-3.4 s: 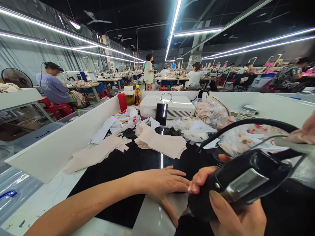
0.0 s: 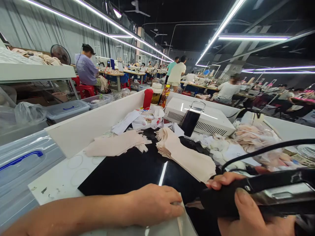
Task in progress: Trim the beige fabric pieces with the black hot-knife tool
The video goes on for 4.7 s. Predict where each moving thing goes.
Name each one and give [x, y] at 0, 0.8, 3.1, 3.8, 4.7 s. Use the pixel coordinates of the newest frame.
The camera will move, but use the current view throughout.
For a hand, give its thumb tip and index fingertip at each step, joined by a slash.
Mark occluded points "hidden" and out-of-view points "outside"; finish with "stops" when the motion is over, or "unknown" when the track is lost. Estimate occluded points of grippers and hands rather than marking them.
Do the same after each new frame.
black hot-knife tool: [258, 195] [275, 205] hidden outside outside
pale beige fabric piece: [160, 226] [159, 229] [155, 218] stops
left hand: [172, 210]/[179, 212] [173, 211]/[177, 213] outside outside outside
right hand: [224, 182]/[252, 172] [234, 190]/[262, 181] unknown

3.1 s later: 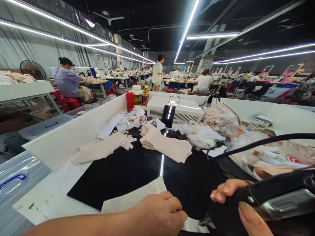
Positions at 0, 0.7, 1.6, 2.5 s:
black hot-knife tool: hidden [265, 194] [242, 186] [227, 177]

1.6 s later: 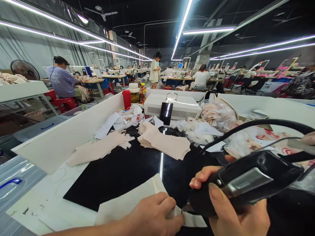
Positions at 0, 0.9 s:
black hot-knife tool: [244, 183] [228, 174]
right hand: [208, 178]/[226, 162] [199, 171]/[214, 158]

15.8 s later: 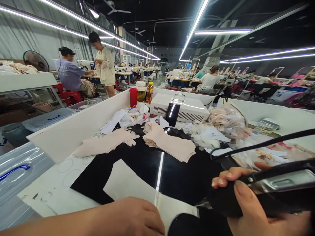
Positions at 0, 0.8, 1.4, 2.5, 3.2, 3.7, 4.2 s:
black hot-knife tool: [263, 192] [279, 191] [276, 188] [278, 198] [274, 208] [256, 189] [260, 195]
pale beige fabric piece: [145, 195] [140, 190] [140, 190] [141, 192] [145, 196] stops
left hand: outside [188, 225]/[187, 209] [189, 225]/[185, 210] [187, 229]/[184, 213] [179, 224]/[178, 213] stops
right hand: [228, 174]/[254, 167] [230, 178]/[253, 172] [227, 176]/[250, 170] [228, 181]/[250, 177] [236, 193]/[255, 183] [215, 173]/[237, 168] [220, 176]/[246, 172]

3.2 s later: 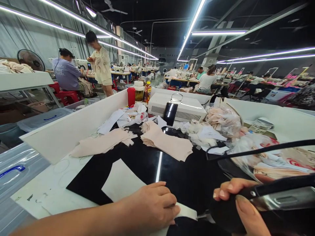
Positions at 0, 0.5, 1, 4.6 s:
black hot-knife tool: [266, 203] [249, 186] [253, 191] [245, 200]
pale beige fabric piece: [143, 195] [142, 195] [142, 195] [147, 203]
left hand: [176, 223]/[175, 211] [177, 225]/[175, 212] [178, 223]/[175, 213] [187, 224]/[179, 220]
right hand: [231, 190]/[248, 180] [210, 171]/[231, 166] [215, 174]/[240, 169] [212, 186]/[232, 175]

